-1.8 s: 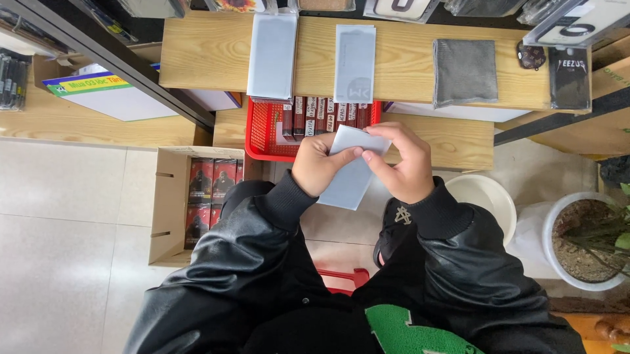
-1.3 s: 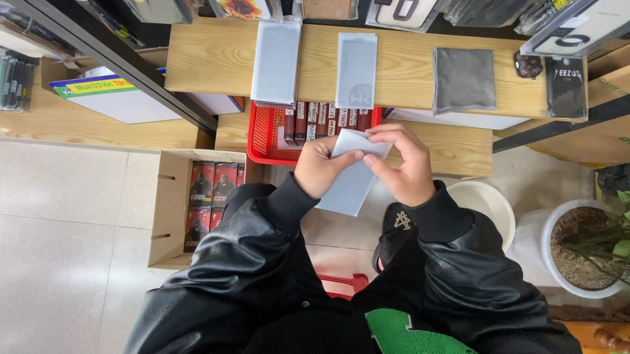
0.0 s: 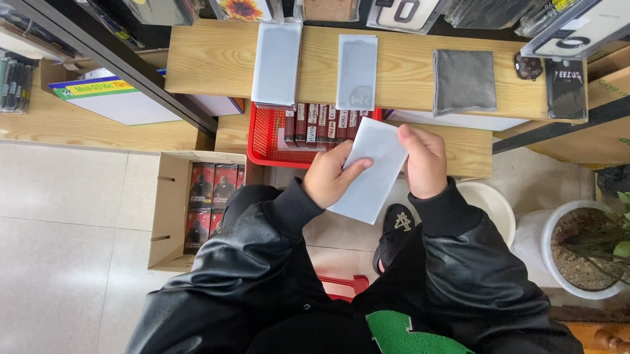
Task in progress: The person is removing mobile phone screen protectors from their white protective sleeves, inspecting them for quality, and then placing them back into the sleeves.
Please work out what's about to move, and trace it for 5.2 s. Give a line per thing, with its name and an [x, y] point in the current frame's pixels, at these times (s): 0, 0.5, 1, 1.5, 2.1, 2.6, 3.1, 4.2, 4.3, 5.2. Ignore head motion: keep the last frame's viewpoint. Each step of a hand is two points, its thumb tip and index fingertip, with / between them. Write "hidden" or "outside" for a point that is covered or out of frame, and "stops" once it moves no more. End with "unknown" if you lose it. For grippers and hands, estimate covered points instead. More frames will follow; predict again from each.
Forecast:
white protective sleeve: [369, 170] [353, 188] [330, 159] [320, 143] [320, 149] [385, 93] [365, 146] [360, 161] [360, 157] [272, 67]
left hand: [369, 159]/[360, 159] [359, 149]/[356, 165] [305, 111]/[318, 130] [271, 99]/[292, 99] [289, 105]/[300, 114] [350, 152]/[348, 144] [353, 149]/[355, 153] [353, 153]/[357, 159] [351, 146]/[357, 155] [266, 63]/[254, 61]
right hand: [402, 129]/[390, 141] [379, 142]/[373, 162] [331, 191]/[332, 205] [340, 178]/[347, 204] [340, 180]/[350, 206] [379, 137]/[370, 155] [357, 151]/[350, 161] [395, 125]/[392, 132] [402, 123]/[400, 128] [352, 158]/[348, 168]

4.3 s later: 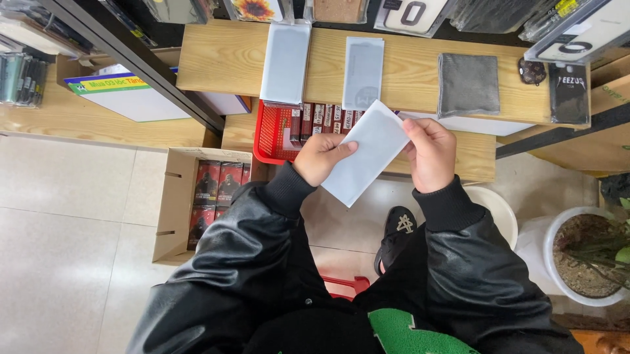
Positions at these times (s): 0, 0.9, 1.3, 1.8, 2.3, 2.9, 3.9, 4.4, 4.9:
white protective sleeve: [365, 153] [282, 66] [288, 63] stops
white protective sleeve: [363, 73] [363, 73] [363, 73] [363, 73] [363, 74] [367, 82] [373, 101] [380, 95] [377, 96]
left hand: [357, 143]/[362, 153] [276, 63]/[265, 60] [281, 64]/[270, 55] [279, 63]/[270, 61] [309, 81]/[278, 51] [308, 82]/[277, 51] outside/[418, 349] unknown
right hand: [406, 122]/[405, 127] [357, 155]/[353, 165] [352, 163]/[347, 169] [376, 112]/[377, 125] [369, 99]/[371, 109] [373, 106]/[375, 113] [393, 137]/[390, 142] stops

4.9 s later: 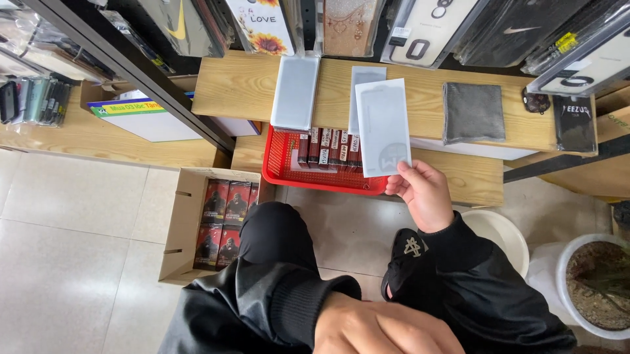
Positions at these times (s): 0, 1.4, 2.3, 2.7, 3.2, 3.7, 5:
white protective sleeve: [383, 128] [384, 134] [351, 156] [361, 172] [360, 171] [364, 182] [359, 170]
right hand: [401, 165]/[399, 171] [380, 182]/[377, 181] [363, 199]/[359, 200] [356, 209]/[356, 214] [356, 207]/[358, 215] [355, 216]/[355, 223] [356, 209]/[352, 217]

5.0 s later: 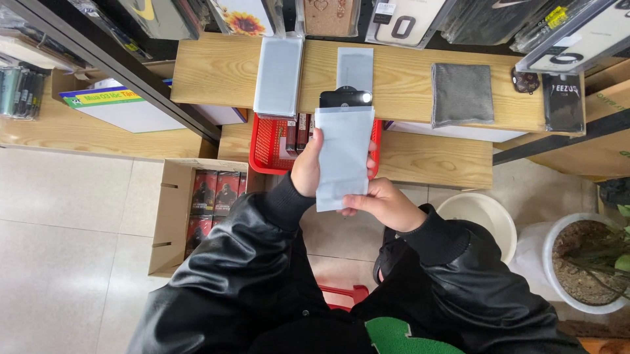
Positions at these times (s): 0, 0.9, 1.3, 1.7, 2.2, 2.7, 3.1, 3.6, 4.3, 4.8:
white protective sleeve: [344, 158] [379, 218] [376, 218] [380, 223] [382, 226] [380, 223] [365, 240] [356, 236] [324, 175] [302, 156]
black glass screen protector: [345, 100] [401, 158] [397, 162] [417, 164] [417, 166] [444, 148] [379, 187] [363, 189] [347, 173] [328, 157]
left hand: [314, 129]/[374, 141] [380, 197]/[411, 185] [384, 197]/[408, 182] [379, 201]/[414, 186] [381, 201]/[417, 195] [379, 188]/[417, 200] [363, 166]/[406, 182] [350, 155]/[386, 166] [328, 139]/[363, 139] [302, 125]/[346, 124]
right hand: [343, 198]/[339, 206] [427, 160]/[389, 137] [421, 164]/[384, 144] [461, 134]/[421, 121] [467, 127]/[426, 119] [510, 107]/[468, 100] [426, 127]/[389, 133] [408, 142]/[378, 125] [362, 198]/[345, 153] [339, 250]/[314, 210]

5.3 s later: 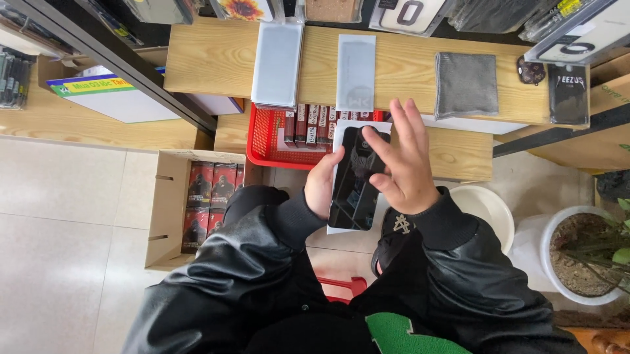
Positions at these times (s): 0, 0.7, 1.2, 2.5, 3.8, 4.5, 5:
white protective sleeve: [336, 175] [308, 146] [330, 174] [325, 169] [352, 154] [342, 148] [334, 173]
black glass screen protector: [358, 178] [335, 155] [354, 174] [348, 163] [361, 185] [357, 176] [359, 170]
left hand: [338, 147]/[360, 140] [309, 119]/[357, 123] [331, 140]/[364, 139] [320, 121]/[367, 128] [350, 140]/[377, 139] [345, 147]/[365, 130] [342, 145]/[366, 133]
right hand: [371, 181]/[361, 130] [341, 252]/[312, 213] [377, 191]/[351, 152] [340, 232]/[316, 195] [375, 172]/[375, 121] [372, 171]/[377, 118] [379, 161]/[392, 111]

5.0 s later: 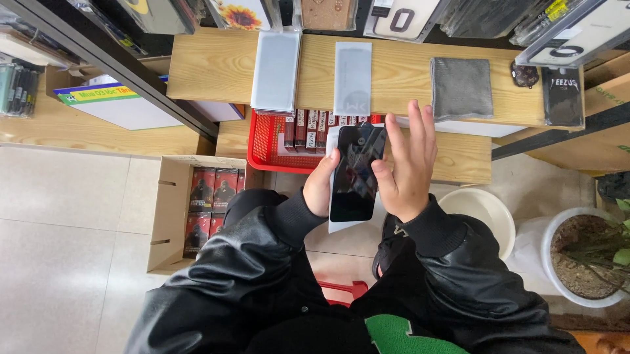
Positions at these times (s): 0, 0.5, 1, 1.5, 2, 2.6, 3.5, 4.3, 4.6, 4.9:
white protective sleeve: [332, 177] [321, 165] [319, 183] [310, 164] [318, 186] [315, 176] [344, 181] [355, 149] [331, 156] [328, 154]
black glass screen protector: [356, 173] [348, 164] [306, 131] [321, 138] [307, 136] [328, 144] [357, 171] [359, 176] [384, 159] [395, 157]
left hand: [339, 149]/[362, 137] [323, 136]/[349, 135] [274, 108]/[319, 99] [288, 113]/[299, 88] [268, 111]/[293, 86] [296, 119]/[309, 95] [375, 194]/[373, 130] [377, 174]/[356, 116] [339, 143]/[338, 103] [335, 145]/[337, 116]
right hand: [374, 164]/[385, 116] [371, 178]/[369, 124] [354, 217]/[338, 165] [342, 234]/[322, 191] [361, 223]/[344, 175] [350, 241]/[330, 197] [384, 196]/[363, 151] [373, 156]/[373, 121] [412, 133]/[370, 122] [432, 129]/[379, 121]

